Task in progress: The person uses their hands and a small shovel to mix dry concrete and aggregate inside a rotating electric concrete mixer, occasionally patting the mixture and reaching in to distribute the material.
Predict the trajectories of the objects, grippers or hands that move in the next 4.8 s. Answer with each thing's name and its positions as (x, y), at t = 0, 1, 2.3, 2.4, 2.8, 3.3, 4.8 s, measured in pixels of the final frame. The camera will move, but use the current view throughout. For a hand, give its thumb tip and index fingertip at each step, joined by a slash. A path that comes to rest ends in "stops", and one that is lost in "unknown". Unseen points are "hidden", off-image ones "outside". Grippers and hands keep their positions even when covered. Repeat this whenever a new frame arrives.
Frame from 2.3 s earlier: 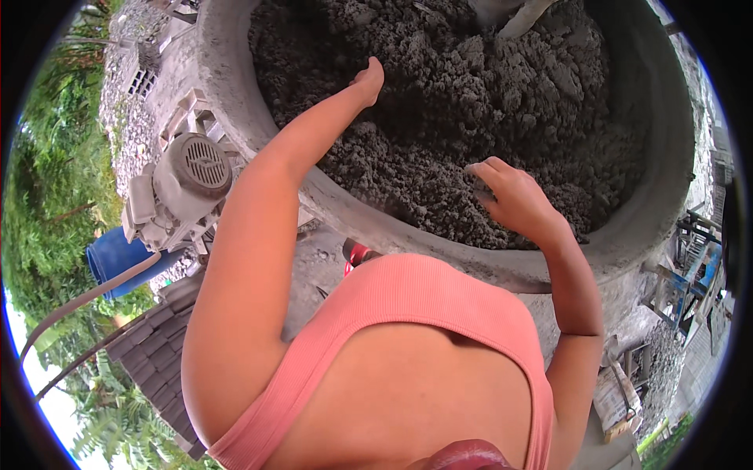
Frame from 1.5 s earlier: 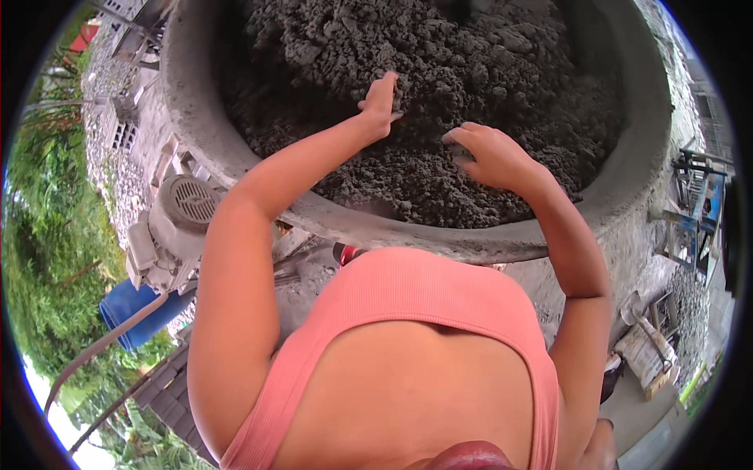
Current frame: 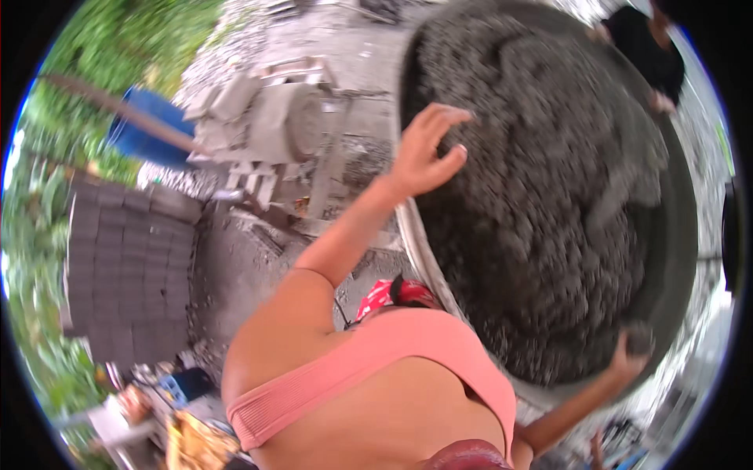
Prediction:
clump of damp concrete mix: (638, 341) (566, 255) (450, 414) (442, 416) (482, 398) hidden hidden
left hand: (459, 145)/(466, 115) (438, 122)/(437, 105) (455, 114)/(451, 111) (440, 108)/(436, 106) (428, 117)/(424, 112) (551, 357)/(546, 335) (562, 368)/(539, 352)
right hand: (635, 332)/(642, 329) (554, 254)/(564, 231) (453, 410)/(453, 411) (447, 411)/(445, 412) (483, 395)/(484, 394) (525, 351)/(533, 346) (476, 437)/(477, 437)

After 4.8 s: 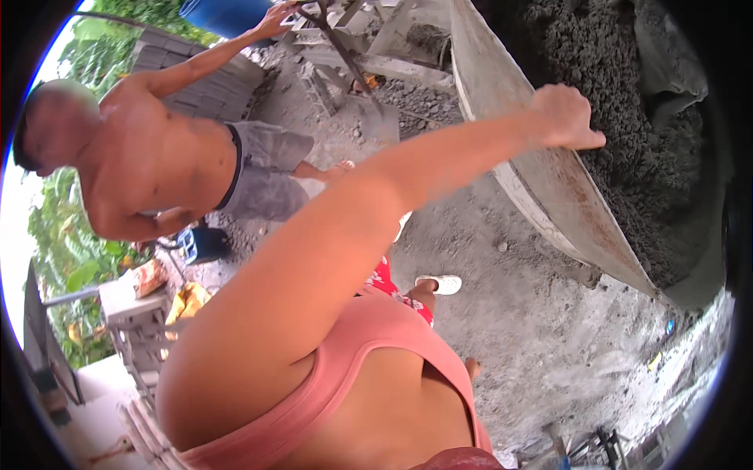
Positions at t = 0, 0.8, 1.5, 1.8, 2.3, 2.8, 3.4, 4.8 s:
clump of damp concrete mix: hidden (550, 356) (586, 74) (561, 45) (532, 15) (523, 11) (579, 43) (567, 48)
left hand: (597, 135)/(569, 118) (601, 168)/(589, 161) (498, 5)/(514, 1) outside outside (528, 8)/(537, 16) (521, 10)/(520, 18) (525, 7)/(527, 17)
right hand: (474, 357)/(475, 360) (562, 360)/(562, 363) (581, 63)/(587, 60) (559, 40)/(567, 34) (525, 10)/(540, 15) (517, 4)/(527, 9) (572, 35)/(583, 48) (562, 45)/(567, 57)

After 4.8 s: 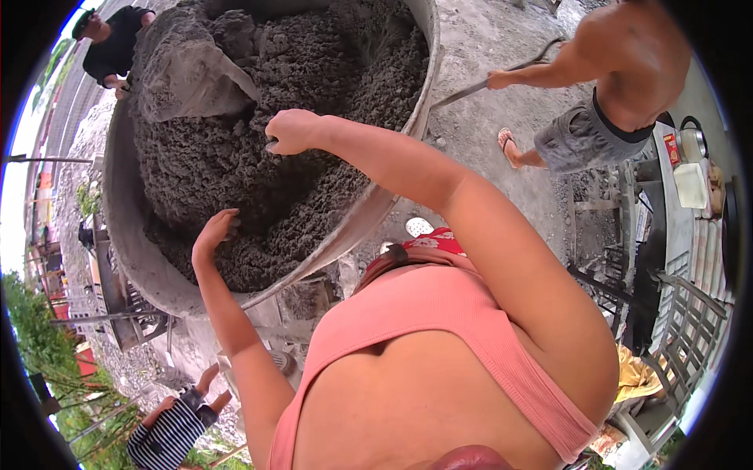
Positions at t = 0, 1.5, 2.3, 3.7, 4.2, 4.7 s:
clump of damp concrete mix: (271, 142) (262, 144) (273, 134) hidden (313, 90) (312, 111)
left hand: (228, 211)/(238, 207) (172, 221)/(170, 213) (164, 212)/(163, 206) (173, 214)/(173, 208) (185, 207)/(187, 202) (198, 212)/(201, 207)
right hand: (272, 148)/(279, 140) (259, 148)/(266, 139) (267, 139)/(272, 130) (334, 79)/(344, 63) (308, 97)/(318, 95) (306, 117)/(313, 108)

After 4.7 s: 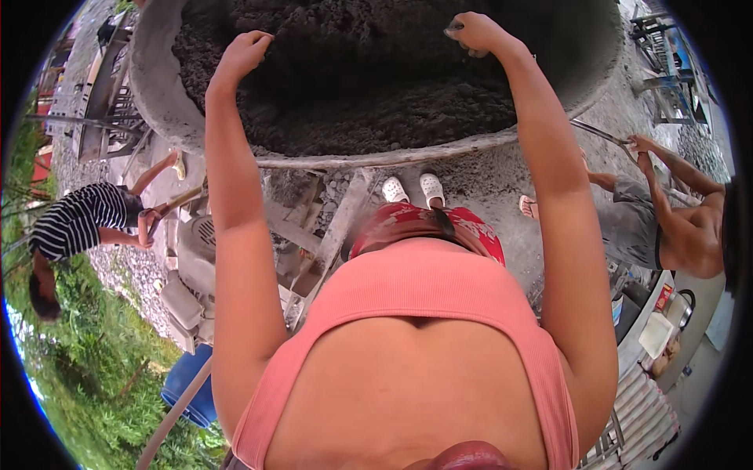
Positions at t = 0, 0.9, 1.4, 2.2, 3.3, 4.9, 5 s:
clump of damp concrete mix: (455, 28) (467, 42) (438, 52) (435, 66) hidden hidden hidden
left hand: (266, 35)/(271, 33) (303, 52)/(304, 51) (304, 55)/(307, 53) (337, 66)/(344, 48) (204, 29)/(188, 21) (343, 99)/(353, 91) (342, 98)/(353, 90)
right hand: (447, 29)/(455, 27) (463, 42)/(464, 37) (439, 61)/(434, 54) (445, 71)/(429, 64) (390, 63)/(380, 45) (425, 71)/(434, 56) (425, 72)/(434, 57)

